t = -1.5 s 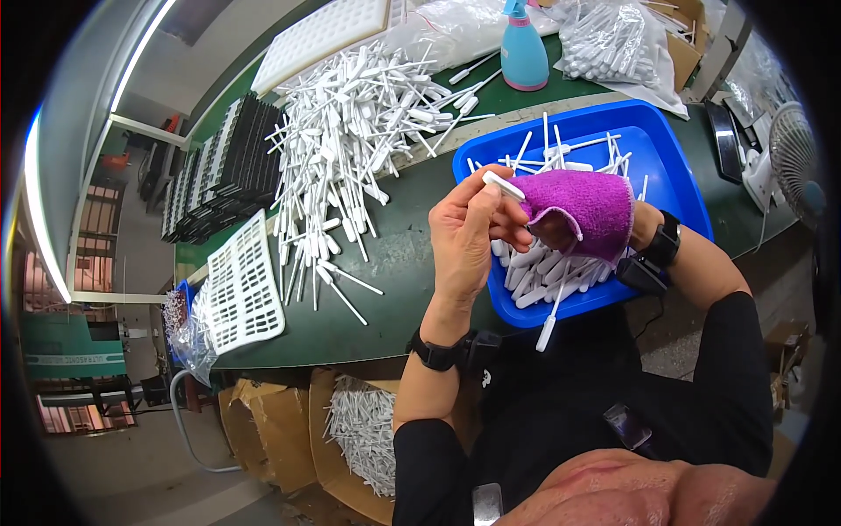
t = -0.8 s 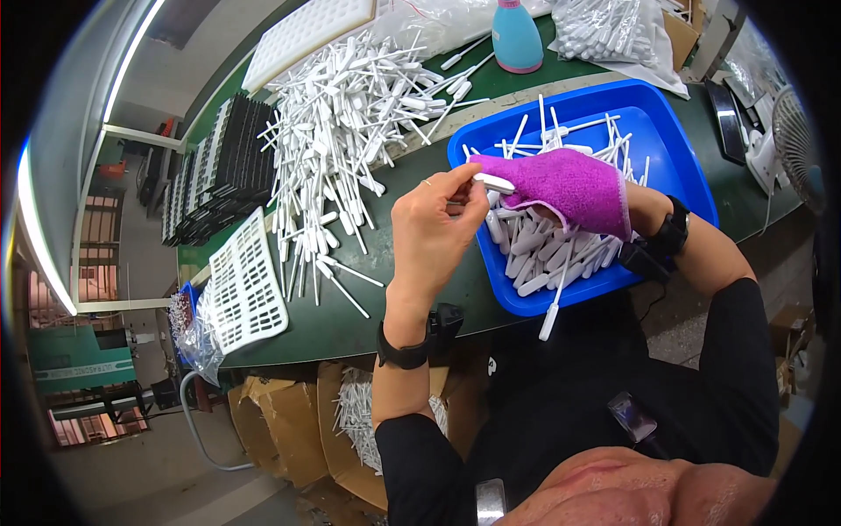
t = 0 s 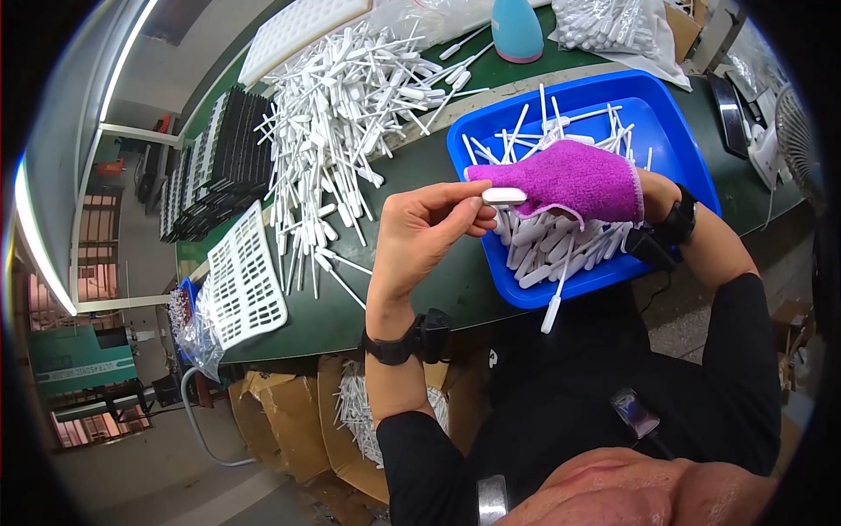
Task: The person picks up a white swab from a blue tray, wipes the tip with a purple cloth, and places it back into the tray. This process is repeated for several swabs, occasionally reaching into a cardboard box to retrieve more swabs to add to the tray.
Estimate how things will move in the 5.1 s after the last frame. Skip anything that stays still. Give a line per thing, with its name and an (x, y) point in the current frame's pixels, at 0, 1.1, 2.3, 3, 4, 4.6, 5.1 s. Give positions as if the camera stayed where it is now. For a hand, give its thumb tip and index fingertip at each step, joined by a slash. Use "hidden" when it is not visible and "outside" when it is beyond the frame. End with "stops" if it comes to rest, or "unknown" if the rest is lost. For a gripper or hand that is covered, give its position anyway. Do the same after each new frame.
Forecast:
purple cloth: (576, 180) (579, 179) (581, 191) (608, 108) (565, 132) (578, 107) (577, 109)
white plastic swab: (502, 196) (505, 195) (509, 222) (455, 96) (505, 101) (463, 90) (465, 94)
left hand: (476, 202)/(488, 184) (488, 209)/(500, 195) (492, 218)/(503, 208) (431, 143)/(439, 139) (485, 139)/(500, 148) (468, 130)/(483, 125) (466, 132)/(482, 128)
right hand: (538, 213)/(502, 188) (551, 214)/(519, 185) (539, 217)/(506, 194) (569, 103)/(541, 86) (537, 126)/(516, 85) (559, 81)/(545, 47) (562, 67)/(538, 56)

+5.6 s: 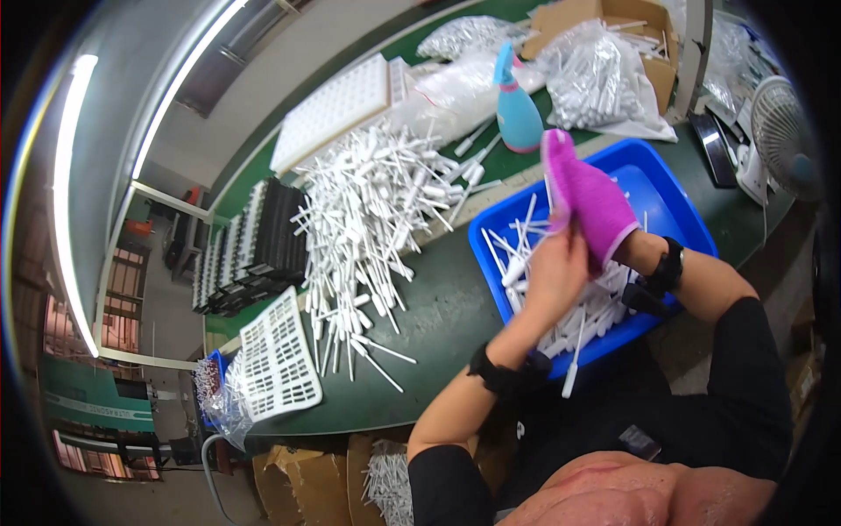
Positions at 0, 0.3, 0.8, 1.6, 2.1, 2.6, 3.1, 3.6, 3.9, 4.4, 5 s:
purple cloth: (586, 197) (601, 194) (575, 243) (598, 184) (594, 200) (601, 196) (587, 190) (572, 219) (605, 208) (575, 210) (611, 187)
white plastic swab: (568, 224) (595, 250) (511, 212) hidden hidden hidden hidden hidden hidden hidden hidden
white plastic swab: (382, 348) (382, 348) (382, 348) (399, 359) (384, 297) (458, 225) (587, 234) (546, 236) (514, 181) (466, 200) (509, 231)
left hand: (581, 231)/(587, 231) (590, 244)/(607, 251) (496, 200)/(510, 210) (380, 318)/(380, 309) (384, 292)/(387, 285) (452, 221)/(462, 216) (579, 247)/(578, 250) (563, 240)/(561, 252) (514, 193)/(528, 219) (475, 207)/(492, 211) (479, 240)/(495, 236)
right hand: (581, 172)/(556, 173) (577, 162)/(564, 169) (554, 264)/(518, 223) (582, 159)/(560, 164) (570, 170)/(552, 183) (573, 164)/(544, 169) (567, 164)/(565, 184) (567, 265)/(553, 245) (577, 221)/(560, 202) (580, 231)/(559, 230) (601, 166)/(566, 157)

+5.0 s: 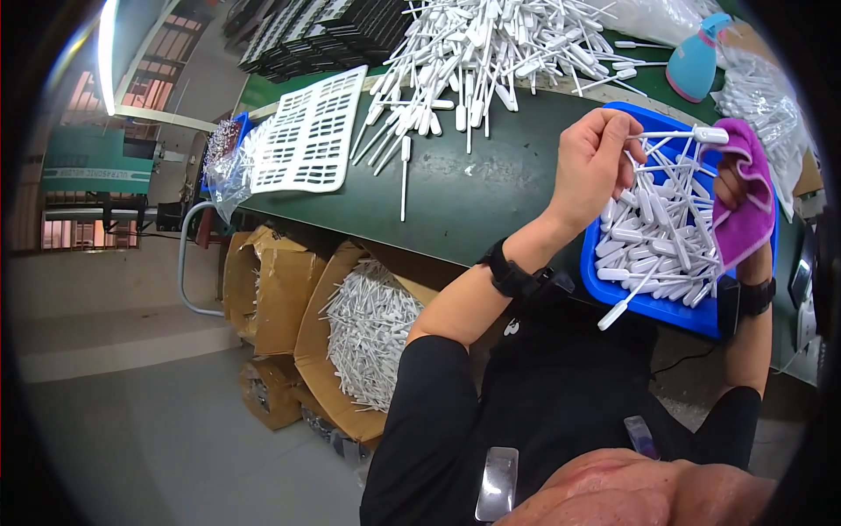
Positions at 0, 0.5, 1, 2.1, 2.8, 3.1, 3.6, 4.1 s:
purple cloth: (746, 191) (716, 187) (740, 172) (716, 174) (710, 163) (729, 187) (734, 175) (696, 187)
white plastic swab: (678, 134) (657, 147) hidden hidden hidden hidden hidden hidden
white plastic swab: (405, 178) (405, 178) (405, 178) (642, 82) (684, 95) (716, 182) (721, 188) (657, 126)
left hand: (628, 121)/(639, 130) (608, 135)/(616, 143) (533, 127)/(513, 134) (615, 109)/(624, 102) (660, 128)/(663, 126) (707, 202)/(701, 196) (717, 201)/(711, 216) (646, 95)/(646, 121)
right hand: (751, 168)/(728, 132) (693, 158)/(675, 115) (728, 145)/(729, 105) (726, 137)/(699, 114) (692, 145)/(693, 114) (724, 147)/(714, 148) (733, 157)/(725, 152) (684, 189)/(660, 159)

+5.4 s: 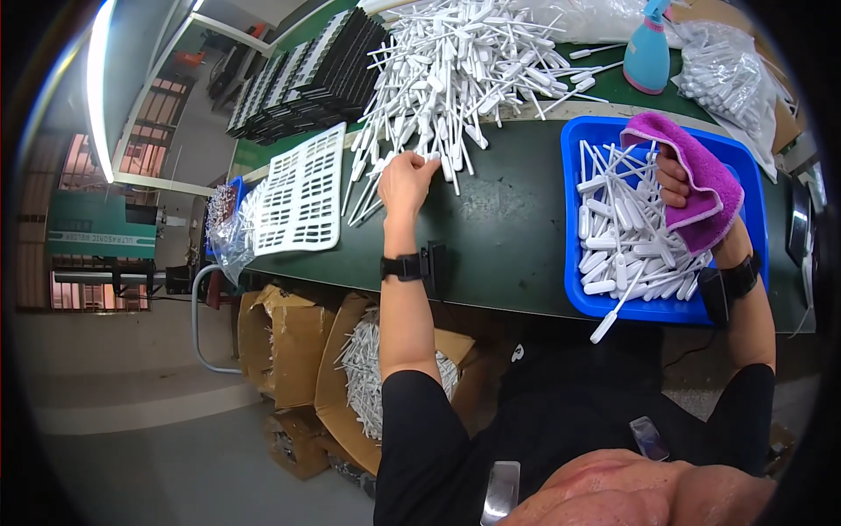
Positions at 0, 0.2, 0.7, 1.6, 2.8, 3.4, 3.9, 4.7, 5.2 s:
purple cloth: (692, 180) (692, 181) (674, 174) (678, 184) (705, 176) (715, 169) (738, 167) (713, 179) (709, 186)
white plastic swab: (430, 160) (435, 176) (610, 148) (656, 130) (657, 152) (633, 146) hidden hidden hidden
white plastic swab: hidden hidden hidden hidden hidden hidden hidden (471, 120) (554, 108)
left hand: (428, 158)/(417, 167) (431, 165)/(422, 169) (576, 154)/(580, 154) (630, 148)/(619, 141) (635, 165)/(641, 181) (605, 166)/(618, 178) (558, 172)/(552, 166) (465, 108)/(473, 100) (562, 115)/(570, 105)
right hand: (682, 147)/(660, 150) (678, 146)/(661, 149) (655, 143)/(629, 133) (660, 137)/(631, 131) (707, 130)/(677, 115) (722, 129)/(694, 104) (742, 135)/(717, 101) (709, 133)/(679, 126) (706, 146)/(674, 134)

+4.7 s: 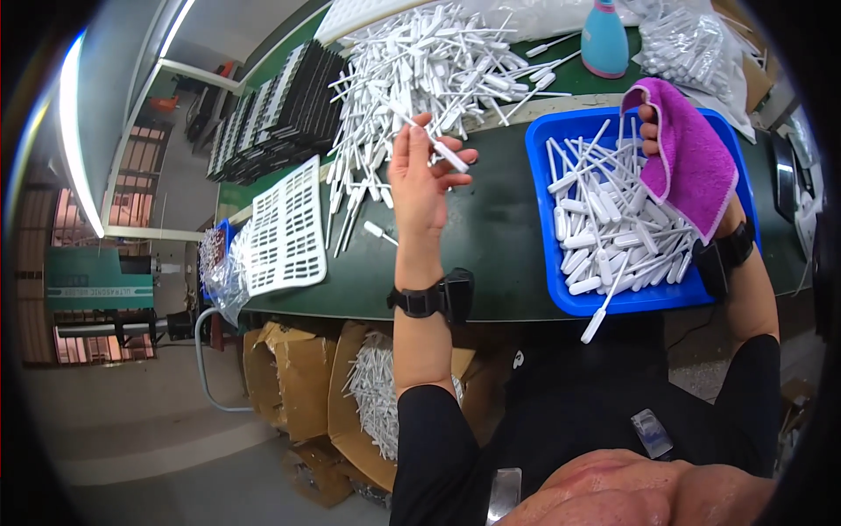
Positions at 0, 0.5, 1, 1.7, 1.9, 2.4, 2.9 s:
purple cloth: (686, 155) (684, 162) (682, 159) (683, 155) (679, 155) (681, 156) (668, 140)
white plastic swab: (432, 141) (513, 114) (523, 114) (536, 113) (532, 113) (535, 110) (602, 108)
left hand: (423, 131)/(431, 121) (522, 120)/(530, 107) (526, 134)/(538, 120) (534, 137)/(549, 124) (531, 138)/(547, 125) (534, 136)/(547, 119) (600, 139)/(609, 132)
right hand: (675, 108)/(643, 108) (675, 121)/(641, 115) (668, 120)/(639, 118) (676, 119)/(644, 104) (675, 119)/(643, 104) (672, 115)/(639, 100) (668, 98)/(640, 86)

